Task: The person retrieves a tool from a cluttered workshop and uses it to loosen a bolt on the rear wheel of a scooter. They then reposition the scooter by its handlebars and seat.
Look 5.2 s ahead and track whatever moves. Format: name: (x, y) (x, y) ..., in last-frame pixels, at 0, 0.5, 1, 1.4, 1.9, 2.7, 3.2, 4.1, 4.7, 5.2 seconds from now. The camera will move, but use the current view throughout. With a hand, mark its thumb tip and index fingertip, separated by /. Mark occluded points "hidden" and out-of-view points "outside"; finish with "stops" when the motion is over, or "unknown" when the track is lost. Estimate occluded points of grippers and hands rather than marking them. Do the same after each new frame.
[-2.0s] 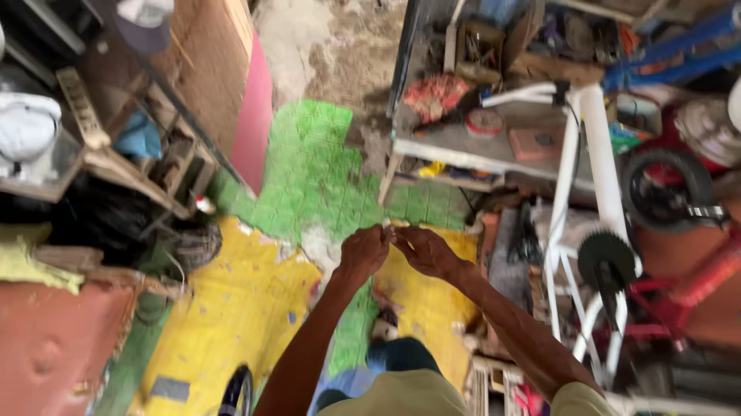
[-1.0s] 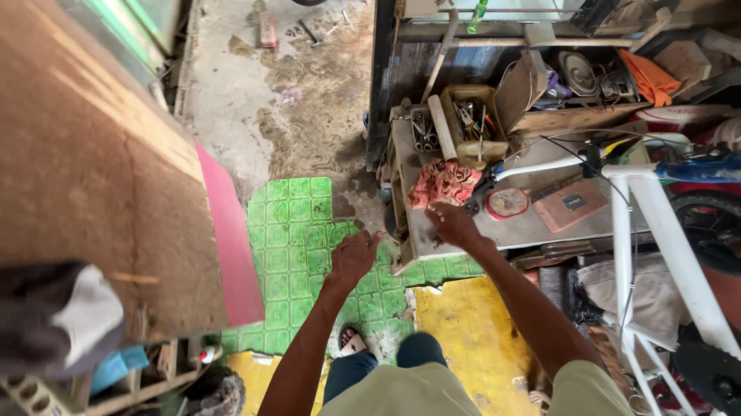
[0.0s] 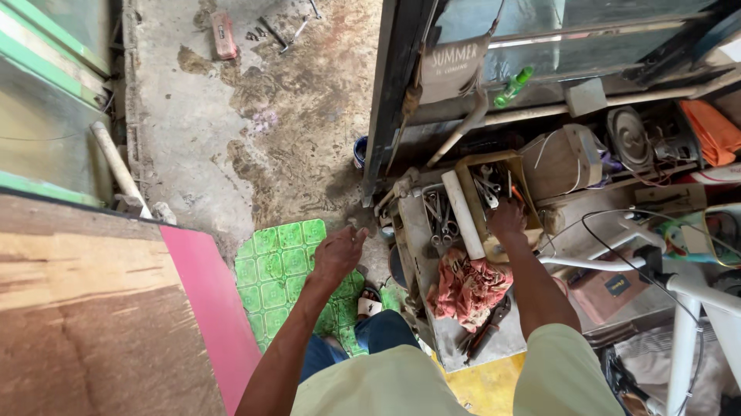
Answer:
long-nose pliers with green and yellow handles: hidden hidden hidden (505, 181) (510, 165) (505, 177) (397, 229) (275, 98) (203, 8) outside
left hand: (365, 231)/(354, 239) (376, 199)/(363, 208) (372, 191)/(359, 195) (368, 184)/(358, 190) (362, 183)/(351, 190) (364, 182)/(352, 193) (321, 159)/(315, 169) (240, 77)/(235, 88) (198, 7)/(196, 28) outside
right hand: (487, 205)/(499, 196) (521, 182)/(535, 171) (490, 189)/(503, 176) (493, 180)/(508, 169) (498, 157)/(509, 164) (492, 165)/(507, 167) (396, 244)/(395, 238) (270, 104)/(273, 92) (199, 14)/(206, 12) outside

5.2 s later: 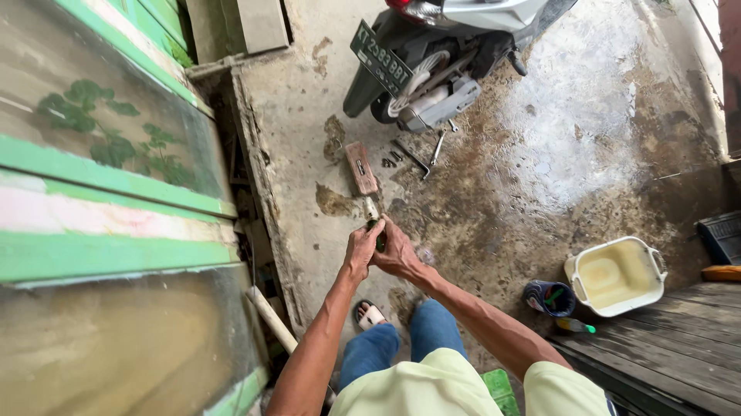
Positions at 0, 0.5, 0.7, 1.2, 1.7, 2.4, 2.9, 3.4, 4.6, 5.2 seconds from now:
long-nose pliers with green and yellow handles: (375, 225) (339, 154) (335, 125) (333, 100) (328, 111) (309, 97) (284, 56) (304, 10) (363, 59) (383, 93)
left hand: (379, 222)/(385, 231) (343, 155)/(347, 162) (337, 128)/(342, 137) (340, 105)/(340, 110) (334, 116)/(333, 120) (314, 102)/(315, 106) (285, 57)/(288, 68) (304, 9)/(299, 18) (359, 58)/(359, 58) (382, 93)/(383, 93)
right hand: (367, 246)/(378, 227) (342, 169)/(353, 147) (353, 139)/(362, 133) (398, 112)/(408, 100) (397, 117)/(404, 104) (375, 138)/(382, 137) (295, 62)/(300, 68) outside/(312, 5) (363, 65)/(358, 75) (398, 98)/(399, 102)

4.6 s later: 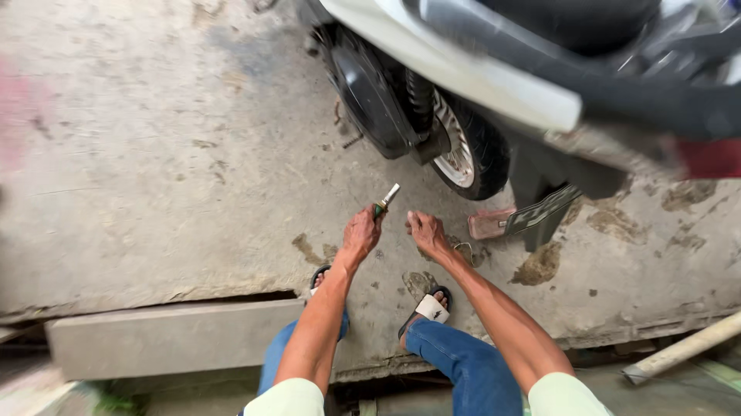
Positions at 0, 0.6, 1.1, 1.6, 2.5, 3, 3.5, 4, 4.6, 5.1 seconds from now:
long-nose pliers with green and yellow handles: (382, 206) (396, 178) (405, 162) (409, 153) (402, 148) (401, 152) stops
left hand: (383, 212)/(378, 211) (400, 181)/(395, 178) (402, 167)/(401, 167) (402, 160)/(402, 156) (397, 152)/(394, 149) (399, 156)/(398, 153) (394, 159)/(390, 154) stops
right hand: (406, 208)/(407, 217) (425, 158)/(427, 157) (432, 151)/(427, 159) (429, 175)/(430, 178) (487, 207)/(492, 211) (501, 181)/(503, 167) (496, 156)/(500, 143) (496, 154)/(501, 144) (500, 160)/(504, 154) (530, 175)/(533, 171)

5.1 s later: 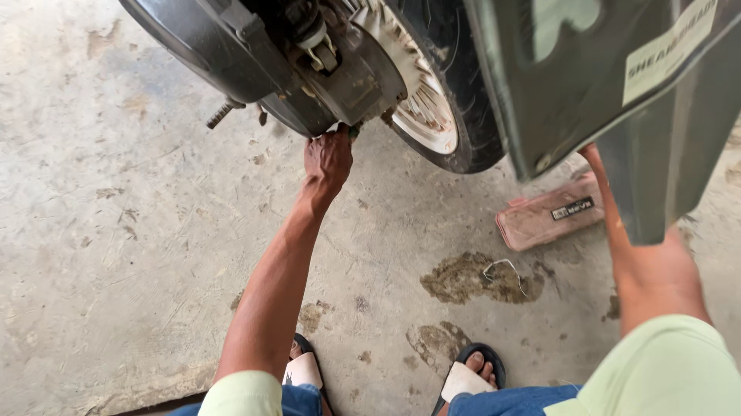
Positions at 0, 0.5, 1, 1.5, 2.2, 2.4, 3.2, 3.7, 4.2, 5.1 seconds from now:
long-nose pliers with green and yellow handles: (352, 131) (355, 131) (359, 129) (359, 129) (363, 131) (361, 133) (366, 134) (369, 132) (372, 129) (372, 126)
black L-shaped socket wrench: hidden (549, 226) (473, 229) (468, 234) (461, 212) (457, 205) (438, 181) (441, 178) (448, 173) (443, 169)
left hand: (345, 137)/(344, 124) (347, 138)/(344, 136) (352, 135)/(348, 128) (352, 135)/(349, 126) (364, 137)/(355, 136) (372, 146)/(352, 147) (363, 148)/(358, 147) (369, 146)/(360, 142) stops
right hand: (581, 100)/(585, 93) (548, 229)/(546, 224) (453, 232)/(459, 226) (449, 236)/(455, 233) (451, 216)/(453, 209) (449, 210)/(452, 202) (444, 177)/(436, 195) (446, 175)/(438, 192) (439, 180)/(450, 192) (441, 175)/(446, 190)

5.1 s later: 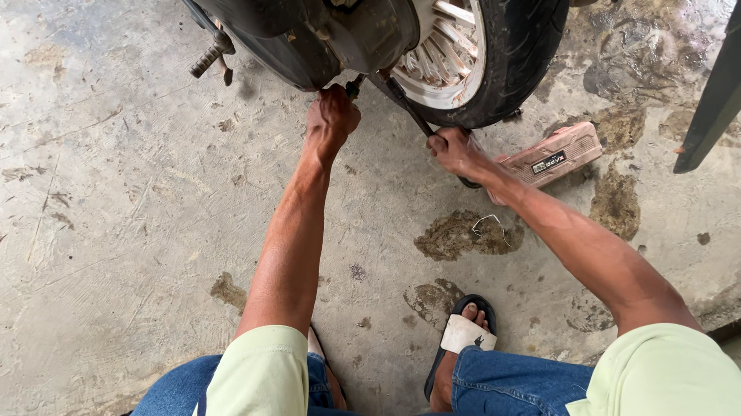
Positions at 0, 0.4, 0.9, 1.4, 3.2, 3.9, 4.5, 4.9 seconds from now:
left hand: (347, 105)/(342, 105) (347, 106)/(343, 106) (347, 105)/(343, 101) (347, 102)/(345, 104) (356, 90)/(350, 87) (353, 89)/(348, 86) (352, 96)/(346, 92) (351, 97)/(346, 95)
right hand: (427, 138)/(431, 154) (425, 142)/(435, 146) (432, 142)/(438, 152) (428, 138)/(430, 145) (434, 135)/(441, 143) (415, 129)/(422, 135) stops

